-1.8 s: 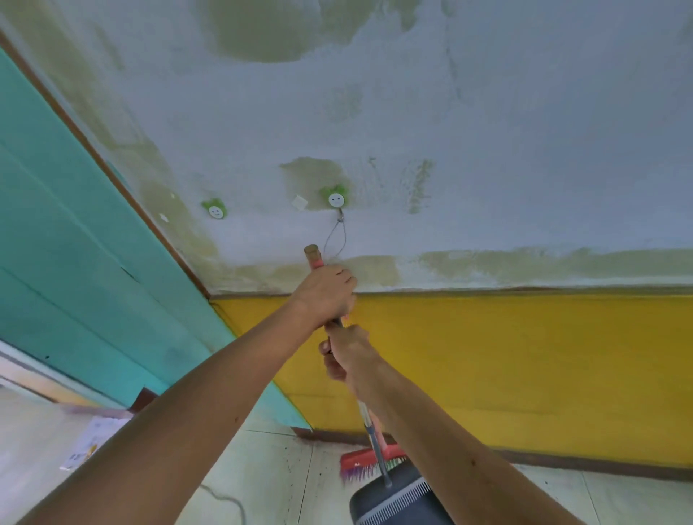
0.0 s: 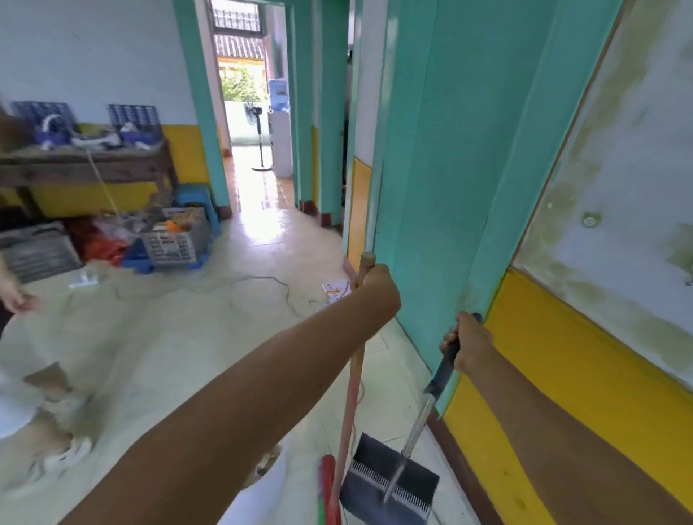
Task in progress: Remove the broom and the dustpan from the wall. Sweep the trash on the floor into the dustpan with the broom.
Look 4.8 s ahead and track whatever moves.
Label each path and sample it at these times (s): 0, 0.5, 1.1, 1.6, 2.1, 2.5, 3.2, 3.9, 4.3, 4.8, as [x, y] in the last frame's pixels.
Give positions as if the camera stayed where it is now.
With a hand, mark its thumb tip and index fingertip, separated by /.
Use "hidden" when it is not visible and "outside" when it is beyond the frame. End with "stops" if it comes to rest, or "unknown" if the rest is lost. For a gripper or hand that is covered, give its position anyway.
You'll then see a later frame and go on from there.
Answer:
red broom with wooden handle: [349, 417] outside outside hidden hidden hidden hidden hidden hidden hidden
dark gray long-handled dustpan: [392, 476] outside outside outside outside outside hidden hidden outside outside
left hand: [391, 295]/[389, 283] outside unknown
right hand: [455, 321]/[459, 328] [282, 455]/[294, 463] outside unknown

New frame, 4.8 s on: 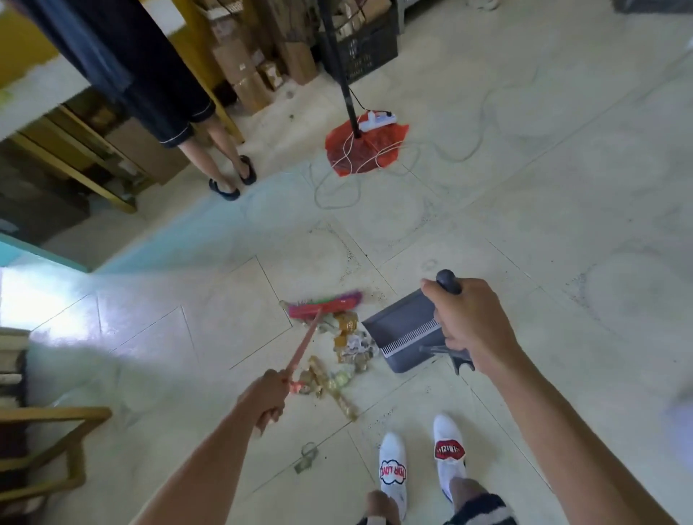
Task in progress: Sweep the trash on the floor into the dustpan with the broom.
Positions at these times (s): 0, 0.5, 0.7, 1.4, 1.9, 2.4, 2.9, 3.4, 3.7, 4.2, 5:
red broom with wooden handle: [304, 344] [218, 491] outside outside [225, 435] [237, 517] [443, 378] [403, 357] [422, 379] [380, 400] [319, 405]
dark gray long-handled dustpan: [407, 331] outside outside outside outside outside [487, 518] outside outside outside [457, 481]
pile of crumpled trash scraps: [341, 355] outside outside [299, 519] [326, 419] [340, 432] [371, 402] [371, 402] [371, 402] [371, 402] [360, 410]
left hand: [280, 382]/[283, 383] outside outside outside [228, 489]/[241, 483] outside [399, 406]/[406, 402] [344, 335]/[356, 337] [353, 363]/[361, 359] [314, 378]/[332, 366] [253, 435]/[264, 435]
right hand: [427, 284]/[449, 308] [394, 481]/[422, 524] outside outside outside outside [580, 519]/outside outside outside outside [526, 453]/[541, 475]

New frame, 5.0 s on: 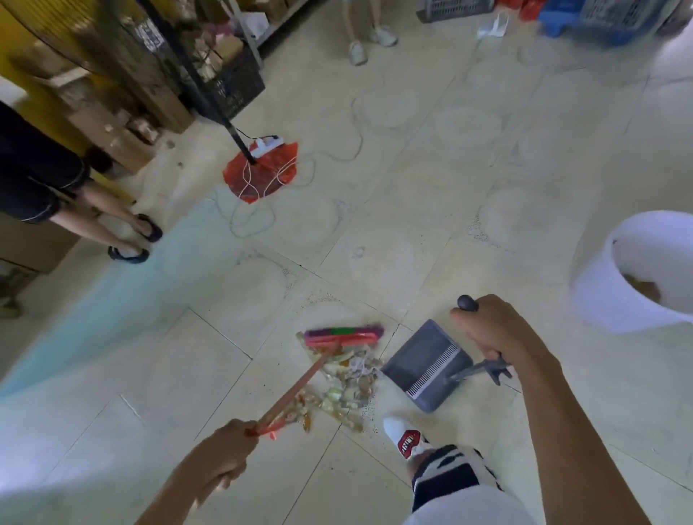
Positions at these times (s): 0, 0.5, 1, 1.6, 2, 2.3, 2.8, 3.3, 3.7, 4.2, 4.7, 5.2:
red broom with wooden handle: [300, 384] [297, 264] [283, 323] [265, 420] [231, 522] outside [279, 492] [293, 419] [338, 429] [413, 457] [367, 452] [433, 479]
dark gray long-handled dustpan: [429, 366] [393, 320] [390, 309] [384, 379] [416, 473] [434, 486] [436, 435] [440, 400] [449, 396] [463, 405] [471, 401] [513, 433]
pile of crumpled trash scraps: [341, 384] [322, 351] [320, 342] [309, 403] [318, 463] [318, 463] [348, 425] [358, 395] [372, 386] [437, 417] [436, 407] [476, 428]
left hand: [244, 438]/[256, 436] [273, 307]/[280, 305] [228, 345]/[240, 339] [243, 497]/[249, 500] outside outside outside [291, 467]/[306, 462] [362, 472]/[355, 485] outside outside outside
right hand: [466, 318]/[479, 324] [403, 286]/[419, 289] [402, 284]/[419, 290] [401, 332]/[416, 339] [432, 390]/[448, 399] [433, 391]/[451, 401] [418, 377]/[431, 386] [426, 352]/[439, 343] [390, 352]/[408, 355] [398, 352]/[419, 355] [413, 329]/[442, 350] [466, 355]/[491, 374]

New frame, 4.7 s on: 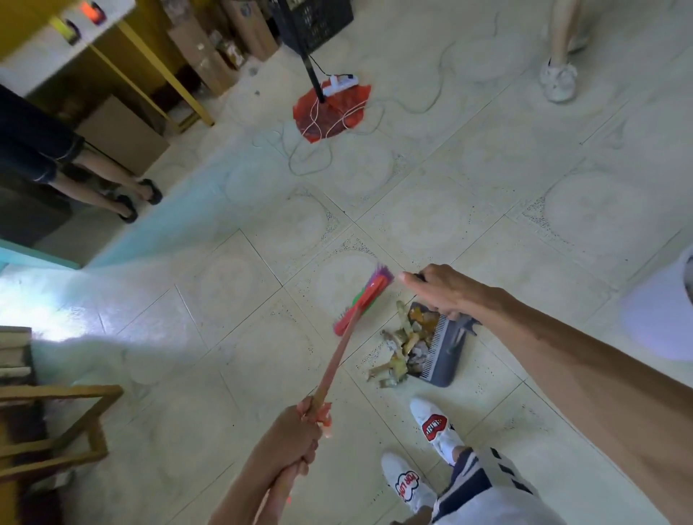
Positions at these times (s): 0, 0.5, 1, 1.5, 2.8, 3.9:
red broom with wooden handle: [335, 364] [382, 399] [364, 474] [426, 480] [420, 451] [638, 347]
dark gray long-handled dustpan: [436, 346] [466, 384] [480, 458] [500, 463] [537, 457] [671, 386]
pile of crumpled trash scraps: [406, 346] [435, 372] [445, 444] [472, 447] [497, 444] [605, 333]
left hand: [314, 428]/[327, 425] [346, 481]/[362, 469] outside/[383, 522] outside [412, 509]/[429, 505] [577, 331]/[596, 349]
right hand: [402, 271]/[425, 296] [445, 306]/[464, 329] [452, 388]/[485, 403] [452, 387]/[482, 399] [468, 391]/[499, 400] outside

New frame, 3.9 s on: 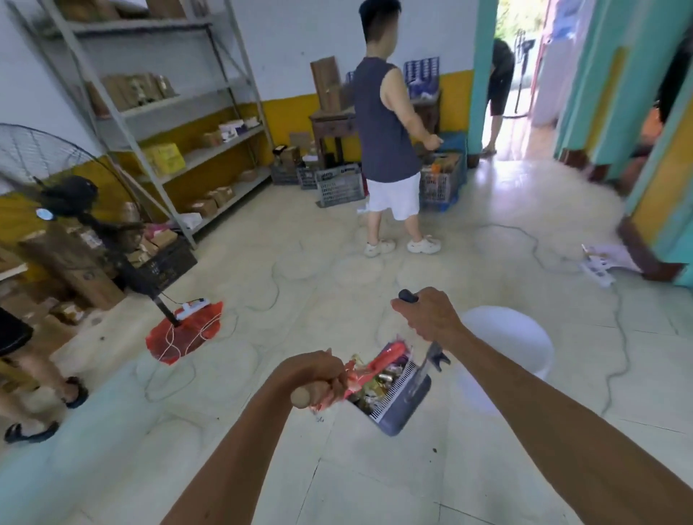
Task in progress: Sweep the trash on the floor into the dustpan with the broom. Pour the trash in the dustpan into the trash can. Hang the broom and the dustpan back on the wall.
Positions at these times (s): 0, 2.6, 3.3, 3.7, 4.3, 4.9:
red broom with wooden handle: [360, 377] hidden [441, 325] [473, 303] [572, 185] outside
dark gray long-handled dustpan: [396, 394] [519, 323] [521, 318] [548, 314] [611, 326] outside
pile of crumpled trash scraps: [376, 388] [487, 339] hidden hidden hidden hidden
right hand: [396, 304]/[415, 316] [483, 400]/[513, 398] [518, 287]/[559, 309] [590, 221]/[620, 256] outside outside

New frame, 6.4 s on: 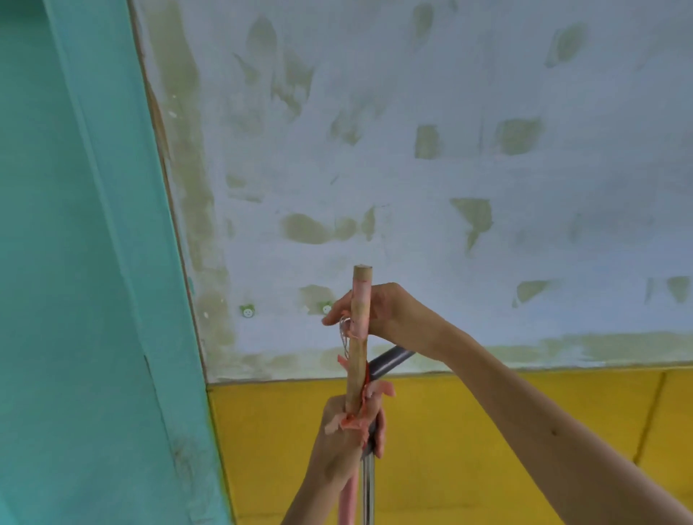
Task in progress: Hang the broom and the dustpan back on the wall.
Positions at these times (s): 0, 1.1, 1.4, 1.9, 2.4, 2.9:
red broom with wooden handle: [354, 395] [322, 342] [325, 347] [327, 365] [326, 365] [322, 375]
dark gray long-handled dustpan: [369, 460] [335, 393] [317, 389] [316, 384] [318, 381] [313, 389]
left hand: [380, 396]/[383, 395] [327, 351]/[353, 371] [306, 316]/[337, 323] [317, 308]/[330, 317] [318, 323]/[330, 324] [314, 335]/[325, 335]
right hand: [347, 324]/[334, 321] [324, 251]/[324, 250] [319, 288]/[314, 288] [330, 306]/[325, 299] [331, 309]/[333, 307] [330, 315]/[336, 314]

